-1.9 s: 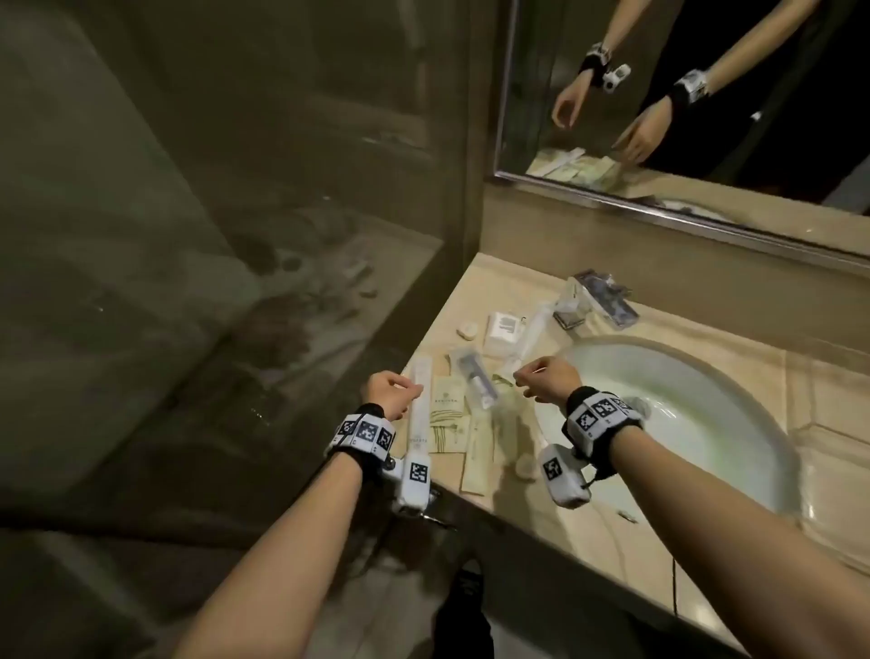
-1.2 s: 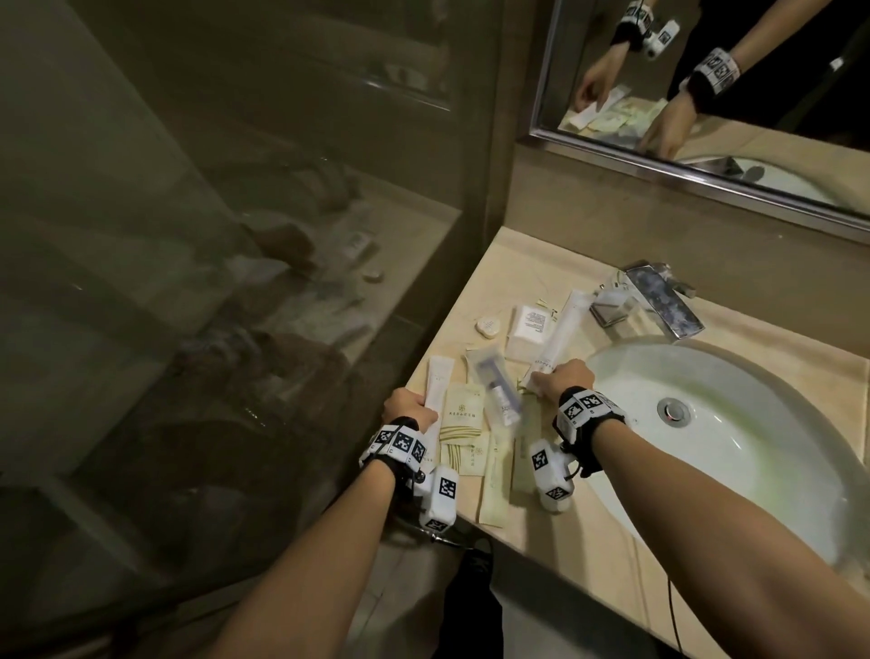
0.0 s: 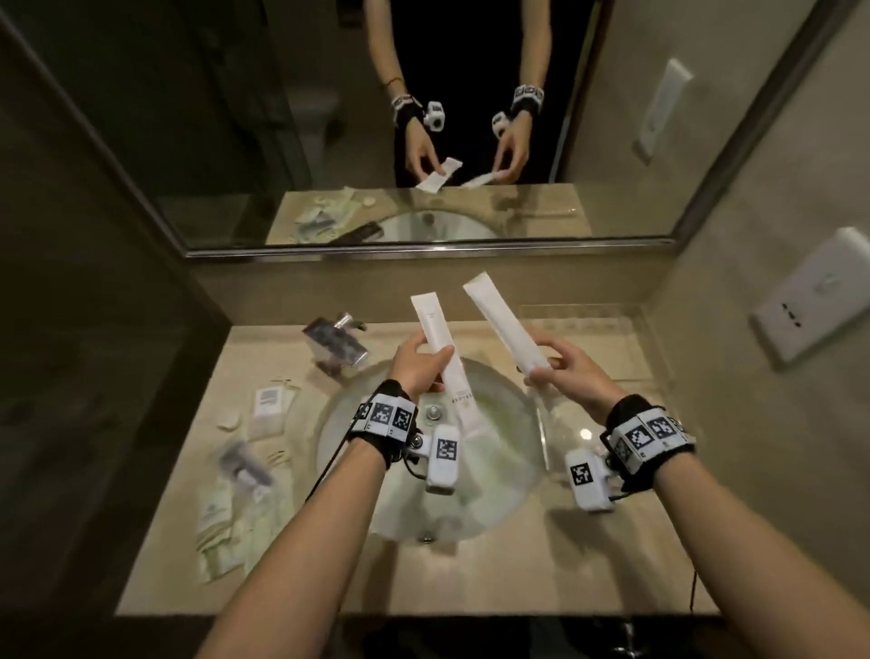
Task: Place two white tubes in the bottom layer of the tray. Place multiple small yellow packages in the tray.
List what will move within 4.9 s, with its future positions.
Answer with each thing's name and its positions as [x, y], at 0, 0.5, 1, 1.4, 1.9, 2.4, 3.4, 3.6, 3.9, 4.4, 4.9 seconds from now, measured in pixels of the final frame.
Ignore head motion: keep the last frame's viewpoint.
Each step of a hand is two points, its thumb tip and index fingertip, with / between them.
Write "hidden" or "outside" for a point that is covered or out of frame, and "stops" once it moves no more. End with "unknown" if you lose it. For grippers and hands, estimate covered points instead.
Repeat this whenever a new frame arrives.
long white tube packet: [447, 363] [510, 405] [515, 407] [553, 398] [580, 423] [597, 455] [608, 455] stops
long white tube packet: [510, 334] [607, 436] [609, 453] [629, 451] [629, 451] [629, 451] [629, 451] [629, 451] hidden hidden hidden
left hand: [450, 349]/[438, 338] [519, 390]/[502, 380] [520, 389]/[508, 386] [559, 388]/[555, 392] [553, 408]/[536, 396] [577, 454]/[578, 436] [569, 433]/[578, 422] [542, 409]/[549, 403] [429, 434]/[434, 428] [250, 514]/[254, 507] [222, 527]/[188, 522]
right hand: [530, 372]/[525, 344] [638, 438]/[618, 432] [617, 450]/[604, 439] [612, 402]/[607, 402] [644, 426]/[628, 422] [644, 444]/[633, 437] [668, 436]/[646, 426] [627, 390]/[616, 391] [491, 384]/[485, 388] [316, 449]/[313, 454] [259, 502]/[270, 483]

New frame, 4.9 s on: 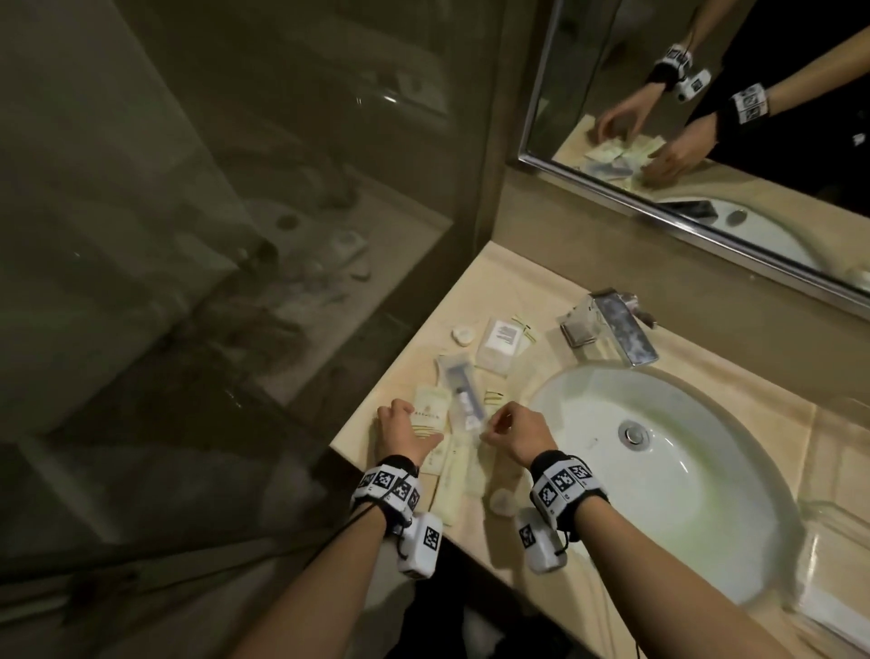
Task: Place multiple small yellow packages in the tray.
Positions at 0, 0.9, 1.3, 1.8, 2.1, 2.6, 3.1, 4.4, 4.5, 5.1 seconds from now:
long yellow packet: [454, 473] [455, 459] [460, 443] [464, 445] [560, 421] [775, 480] [831, 531] [818, 538] [830, 543] outside
long yellow packet: [484, 446] [492, 440] [520, 439] [573, 435] [705, 454] outside outside outside outside outside
left hand: [441, 439]/[413, 414] [464, 466]/[439, 437] [469, 457]/[448, 446] [473, 433]/[457, 424] [571, 422]/[558, 407] [819, 481]/[805, 485] [861, 524]/outside [833, 536]/[837, 529] [849, 542]/[849, 530] outside
right hand: [481, 439]/[493, 426] [488, 440]/[500, 446] [511, 430]/[530, 437] [556, 419]/[554, 417] [651, 412]/[631, 412] outside outside outside outside outside

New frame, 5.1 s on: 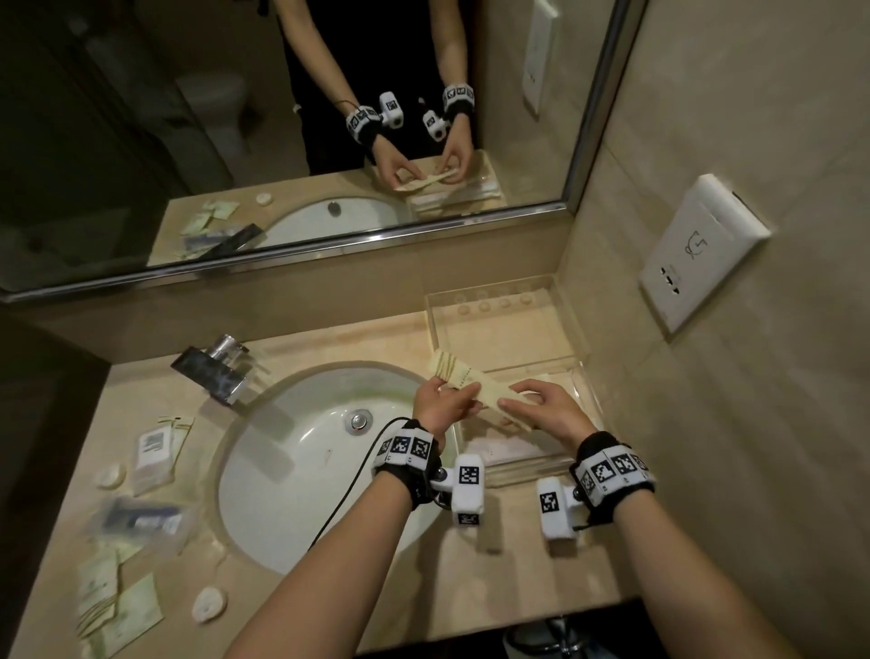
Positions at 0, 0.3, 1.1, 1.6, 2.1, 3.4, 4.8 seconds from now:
long yellow packet: [483, 389] [486, 389] [446, 393] [429, 386] [443, 371] [501, 390] [492, 394]
long yellow packet: [511, 384] [511, 384] [504, 388] [495, 393] [507, 391] [506, 394] hidden
left hand: [479, 388]/[468, 385] [460, 387]/[459, 389] [443, 396]/[438, 391] [426, 389]/[422, 381] [443, 376]/[443, 364] [475, 397]/[485, 397] [179, 501]/[196, 492]
right hand: [500, 402]/[503, 394] [519, 397]/[524, 391] [505, 406]/[496, 383] [495, 398]/[495, 390] [515, 379]/[522, 384] [515, 397]/[519, 400] [230, 455]/[231, 455]

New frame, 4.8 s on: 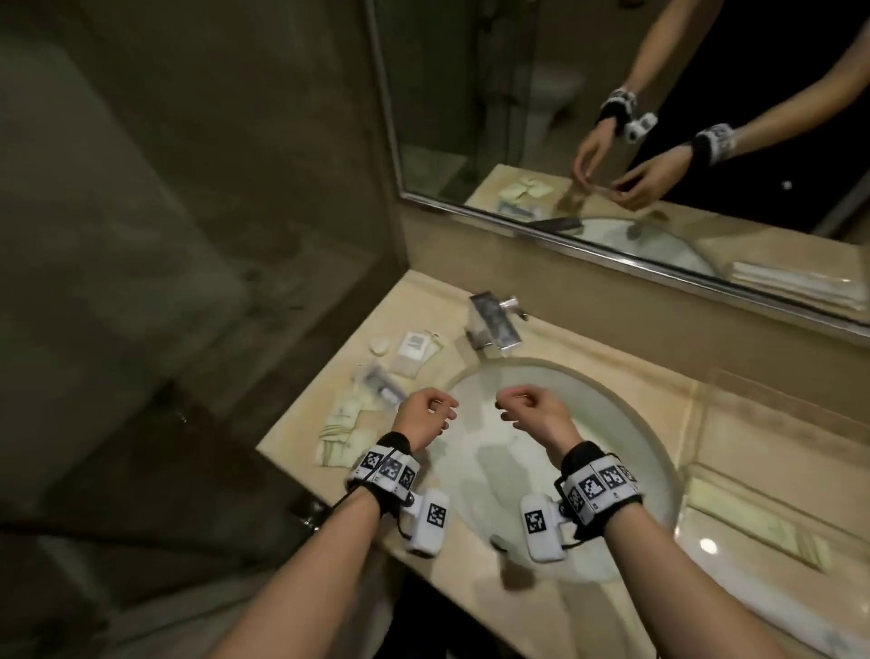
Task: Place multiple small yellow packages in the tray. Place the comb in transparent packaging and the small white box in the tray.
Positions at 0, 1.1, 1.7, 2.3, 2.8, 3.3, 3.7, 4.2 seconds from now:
comb in transparent packaging: [383, 389] [408, 376] [466, 369] [495, 372] [646, 451] [803, 533] [774, 560] [784, 568]
small white box: [411, 352] [411, 352] [416, 344] [412, 328] [532, 388] [654, 482] [664, 496] [667, 496]
left hand: [444, 405]/[456, 407] [353, 344]/[358, 336] [422, 361]/[404, 330] [431, 340]/[406, 327] [552, 394]/[543, 390] [676, 503]/[668, 496] [692, 516]/[677, 505] [698, 519]/[681, 504]
right hand: [501, 399]/[498, 399] [396, 382]/[404, 377] [458, 362]/[462, 366] [490, 369]/[486, 379] [641, 445]/[635, 445] [819, 565]/[817, 550] [805, 583]/[803, 560] [820, 595]/[814, 560]

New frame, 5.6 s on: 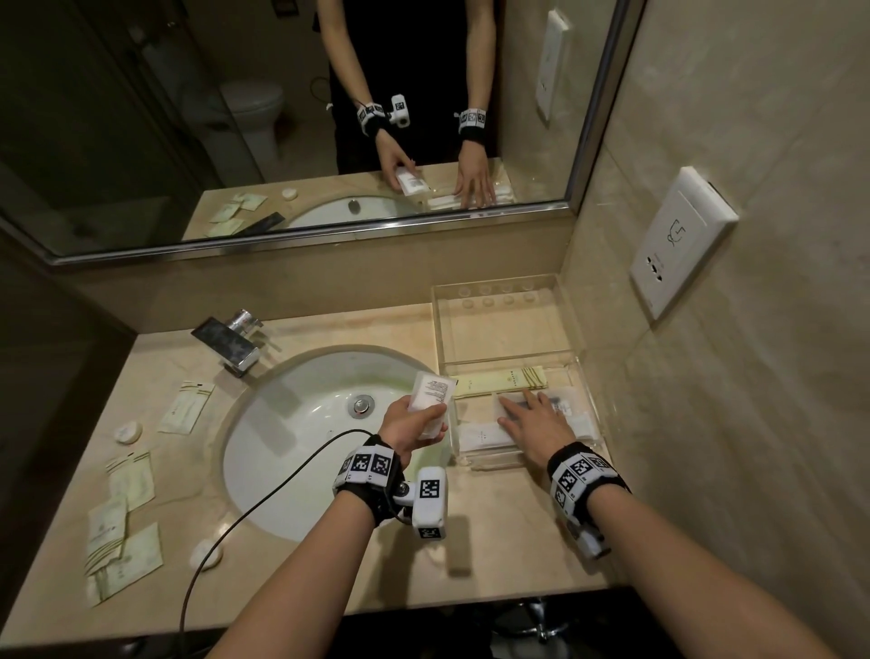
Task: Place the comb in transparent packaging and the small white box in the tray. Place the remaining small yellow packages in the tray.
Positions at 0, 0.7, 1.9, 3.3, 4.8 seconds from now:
small white box: [430, 402] [469, 376] [542, 394] [534, 404] hidden
small yellow sachet: [132, 480] [132, 480] [132, 480] [132, 480] [114, 480]
left hand: [444, 406]/[436, 401] [464, 379]/[462, 378] [500, 390]/[500, 384] [479, 395]/[489, 393] [111, 527]/[74, 530]
right hand: [510, 426]/[503, 396] [484, 393]/[488, 386] [574, 378]/[573, 369] [544, 390]/[538, 372] [131, 500]/[103, 467]

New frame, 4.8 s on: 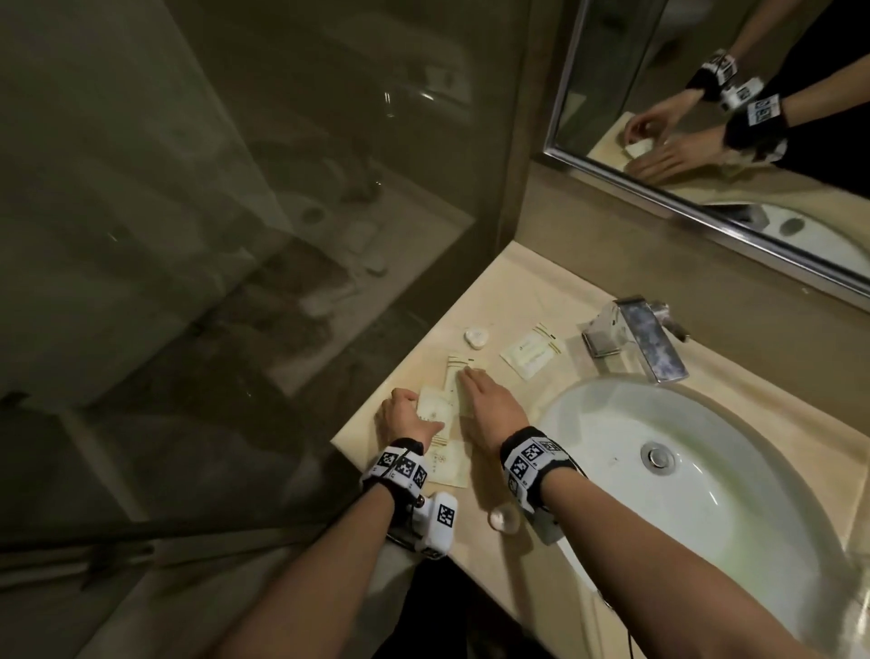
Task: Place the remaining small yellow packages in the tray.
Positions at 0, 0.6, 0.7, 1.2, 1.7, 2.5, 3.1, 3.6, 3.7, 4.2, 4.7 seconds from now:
small yellow sachet: [435, 412] [429, 402] [455, 395] [748, 486] outside outside outside outside outside outside outside
small yellow sachet: [461, 382] [492, 400] [537, 396] [853, 522] outside outside outside hidden hidden hidden hidden
left hand: [445, 425]/[416, 401] [441, 404]/[423, 390] [469, 396]/[447, 382] [737, 481]/[714, 447] outside outside/[835, 583] outside outside outside outside outside
right hand: [469, 414]/[463, 367] [495, 405]/[494, 393] [531, 403]/[541, 381] [854, 514]/[832, 505] outside outside outside outside outside outside outside

